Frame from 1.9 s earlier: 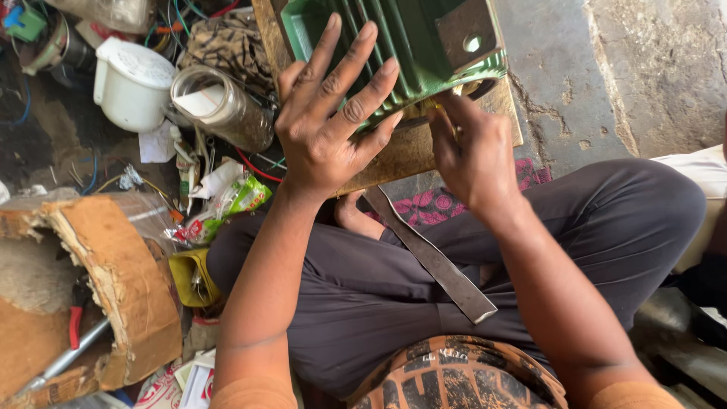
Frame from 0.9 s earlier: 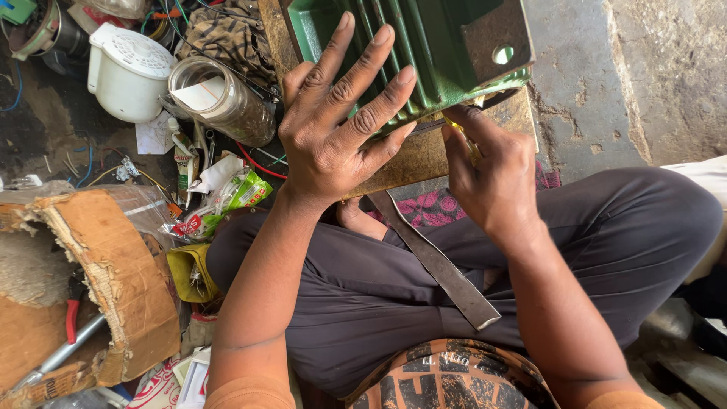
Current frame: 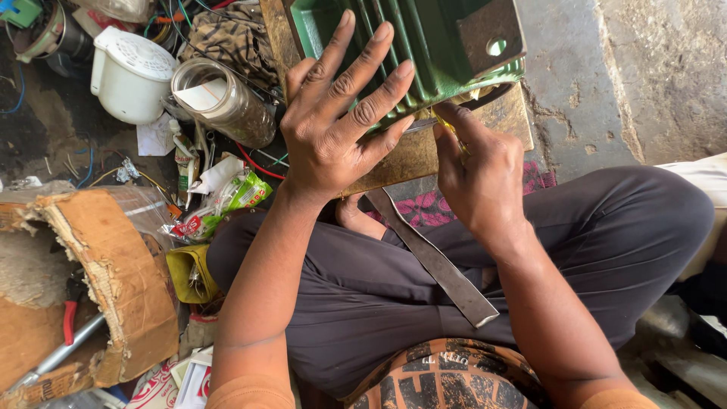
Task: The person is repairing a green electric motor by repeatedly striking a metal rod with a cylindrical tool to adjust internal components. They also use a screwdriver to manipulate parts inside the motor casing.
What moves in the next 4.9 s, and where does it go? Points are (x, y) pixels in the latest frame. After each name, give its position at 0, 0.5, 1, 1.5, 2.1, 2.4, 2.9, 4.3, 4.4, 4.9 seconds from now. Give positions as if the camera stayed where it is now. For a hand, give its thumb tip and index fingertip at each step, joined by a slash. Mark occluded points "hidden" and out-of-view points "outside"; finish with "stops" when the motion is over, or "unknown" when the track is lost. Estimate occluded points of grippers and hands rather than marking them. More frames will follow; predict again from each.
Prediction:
long flat dark metal bar: (432, 257) (432, 257) (432, 257) (446, 282) (454, 272) (468, 290) (455, 255) (427, 371) (441, 381) (478, 287)
small yellow screwdriver: (452, 131) hidden hidden hidden (478, 194) stops
left hand: (412, 119)/(406, 75) (411, 120)/(405, 79) (375, 216)/(330, 182) (434, 236)/(402, 221) (411, 217)/(407, 215) (428, 242)/(439, 233) (458, 254)/(442, 229) (427, 399)/(428, 356) (429, 408)/(436, 362) (465, 295)/(474, 269)
right hand: (442, 128)/(437, 99) (438, 127)/(432, 100) (470, 197)/(469, 194) (372, 146)/(369, 113) (373, 222)/(361, 179) (387, 228)/(374, 220) (356, 109)/(352, 91) (418, 189)/(397, 176) (427, 212)/(411, 198) (509, 190)/(514, 191)

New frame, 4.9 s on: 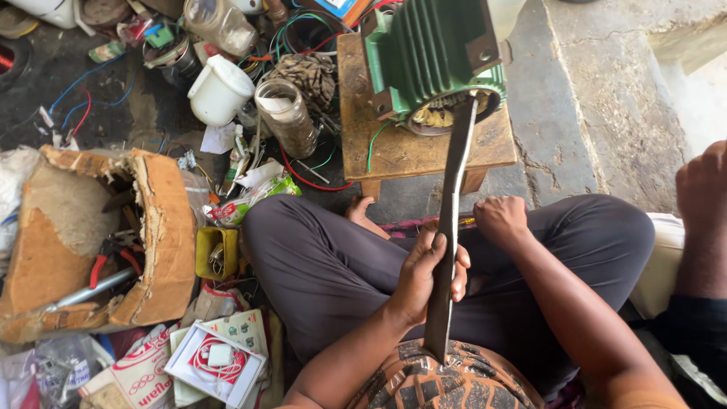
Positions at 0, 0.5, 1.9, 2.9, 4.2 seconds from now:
long flat dark metal bar: (449, 225) (458, 206) (476, 199) stops
short shiny steel cylinder: hidden (524, 210) (487, 135) (509, 123) (493, 123)
left hand: (439, 236)/(448, 222) (448, 195)/(461, 202) (465, 187)/(483, 199) stops
right hand: (485, 212)/(489, 216) (525, 223)/(533, 212) (497, 151)/(485, 121) (503, 137)/(502, 108) (501, 137)/(499, 114)

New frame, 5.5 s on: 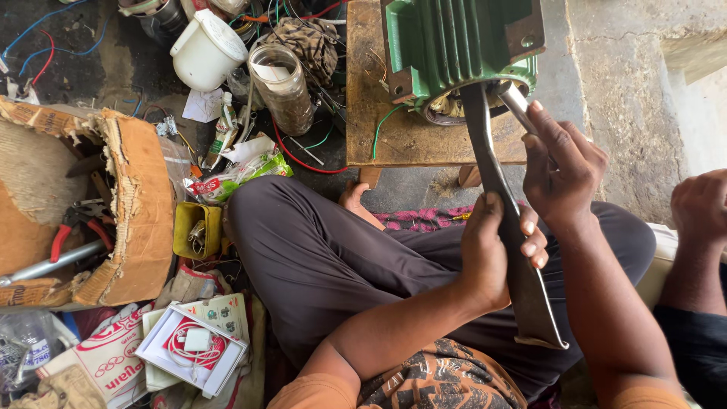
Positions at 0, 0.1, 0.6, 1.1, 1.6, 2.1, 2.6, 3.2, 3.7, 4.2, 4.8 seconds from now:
long flat dark metal bar: (504, 208) (504, 208) (500, 206) (493, 209) (478, 236) (379, 248) (394, 251) (359, 229) (350, 36) (378, 41) (375, 41)
short shiny steel cylinder: (527, 119) (530, 121) (526, 123) (518, 129) (522, 210) (413, 281) (409, 261) (393, 254) (363, 88) (393, 99) (392, 97)
small yellow screwdriver: (461, 217) (461, 217) (461, 217) (461, 217) (461, 217) (461, 217) (489, 215) (475, 188) (483, 125) hidden hidden
left hand: (490, 193)/(509, 208) (492, 195)/(506, 212) (488, 189)/(506, 205) (478, 194)/(501, 212) (475, 252)/(487, 254) (394, 257)/(392, 257) (405, 240)/(395, 238) (371, 220)/(379, 234) (381, 48)/(373, 40) (402, 51)/(395, 72) (400, 52)/(395, 72)
right hand: (533, 134)/(536, 109) (533, 135)/(538, 111) (529, 136)/(534, 114) (522, 142)/(534, 115) (522, 221)/(528, 204) (464, 235)/(465, 220) (449, 218)/(446, 214) (474, 205)/(473, 179) (472, 114)/(476, 95) (469, 111)/(474, 90) (469, 103)/(471, 95)

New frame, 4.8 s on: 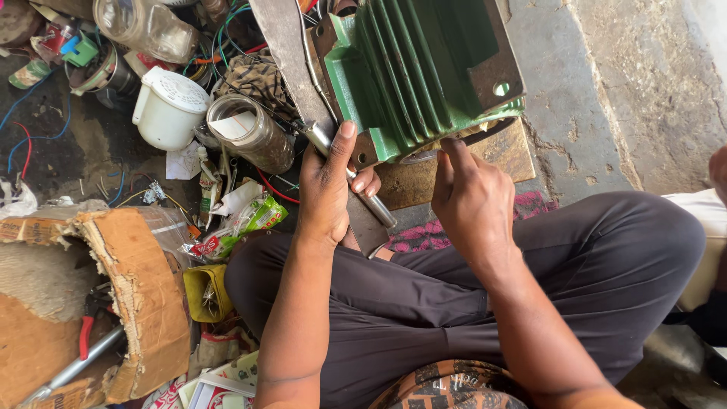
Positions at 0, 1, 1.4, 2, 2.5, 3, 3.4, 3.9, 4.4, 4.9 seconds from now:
small yellow screwdriver: hidden (469, 180) (462, 172) (450, 159) hidden hidden hidden hidden hidden hidden
right hand: (443, 153)/(445, 141) (453, 158)/(452, 132) (446, 159)/(444, 137) (443, 157)/(444, 131) (445, 156)/(447, 137) (445, 152)/(446, 127) (447, 153)/(446, 142) (442, 155)/(445, 135) (462, 153)/(457, 121) (454, 152)/(448, 139)

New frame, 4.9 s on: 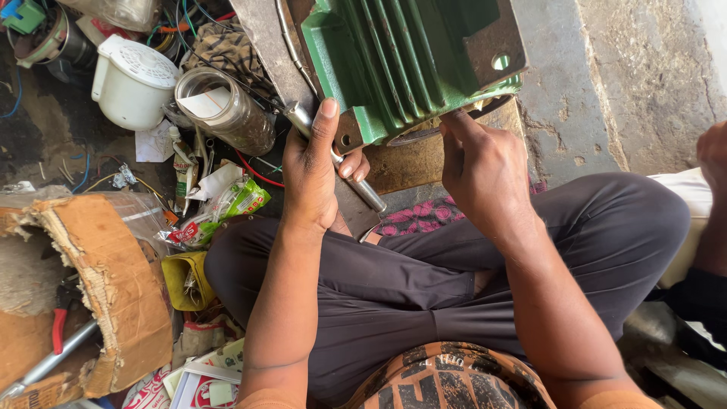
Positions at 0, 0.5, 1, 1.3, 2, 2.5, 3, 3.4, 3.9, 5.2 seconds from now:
long flat dark metal bar: (298, 100) (300, 98) (297, 97) (295, 98) (294, 104) (264, 149) (377, 304) (444, 299) (475, 287) (501, 244)
short shiny steel cylinder: (335, 158) (338, 154) (337, 156) (333, 158) (334, 161) (321, 207) (411, 317) (506, 324) (533, 291) (500, 181)
left hand: (326, 102)/(333, 127) (326, 101)/(334, 124) (326, 101)/(334, 120) (324, 102)/(335, 122) (323, 107)/(329, 127) (256, 176)/(309, 170) (392, 319)/(411, 299) (441, 305)/(476, 295) (453, 282)/(499, 276) (465, 204)/(509, 219)
right hand: (448, 131)/(442, 117) (451, 119)/(443, 109) (436, 131)/(437, 113) (433, 129)/(431, 116) (426, 134)/(424, 111) (458, 225)/(464, 214) (431, 376)/(421, 316) (514, 341)/(483, 294) (533, 296)/(530, 263) (496, 189)/(489, 155)

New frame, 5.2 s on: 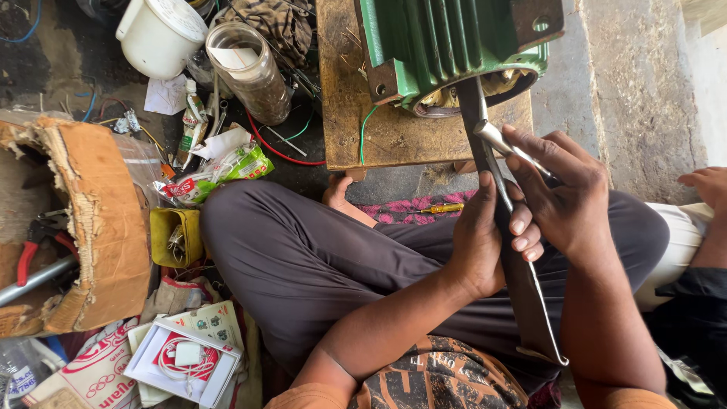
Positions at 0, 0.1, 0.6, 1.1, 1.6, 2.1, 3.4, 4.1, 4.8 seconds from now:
short shiny steel cylinder: (517, 153) (516, 153) (514, 145) (514, 147) (514, 147) (517, 146) (538, 131) (523, 132) (540, 151)
left hand: (477, 177)/(515, 196) (478, 178)/(516, 199) (477, 176)/(513, 201) (475, 175)/(513, 198) (476, 176)/(513, 197) (479, 176)/(515, 203) (478, 177)/(514, 199) (486, 177)/(522, 195) (488, 197)/(526, 220)
right hand: (511, 162)/(511, 126) (512, 161)/(512, 125) (512, 157)/(511, 122) (510, 157)/(511, 123) (511, 159)/(510, 122) (514, 158)/(514, 123) (539, 132)/(546, 111) (528, 142)/(531, 113) (534, 149)/(548, 129)

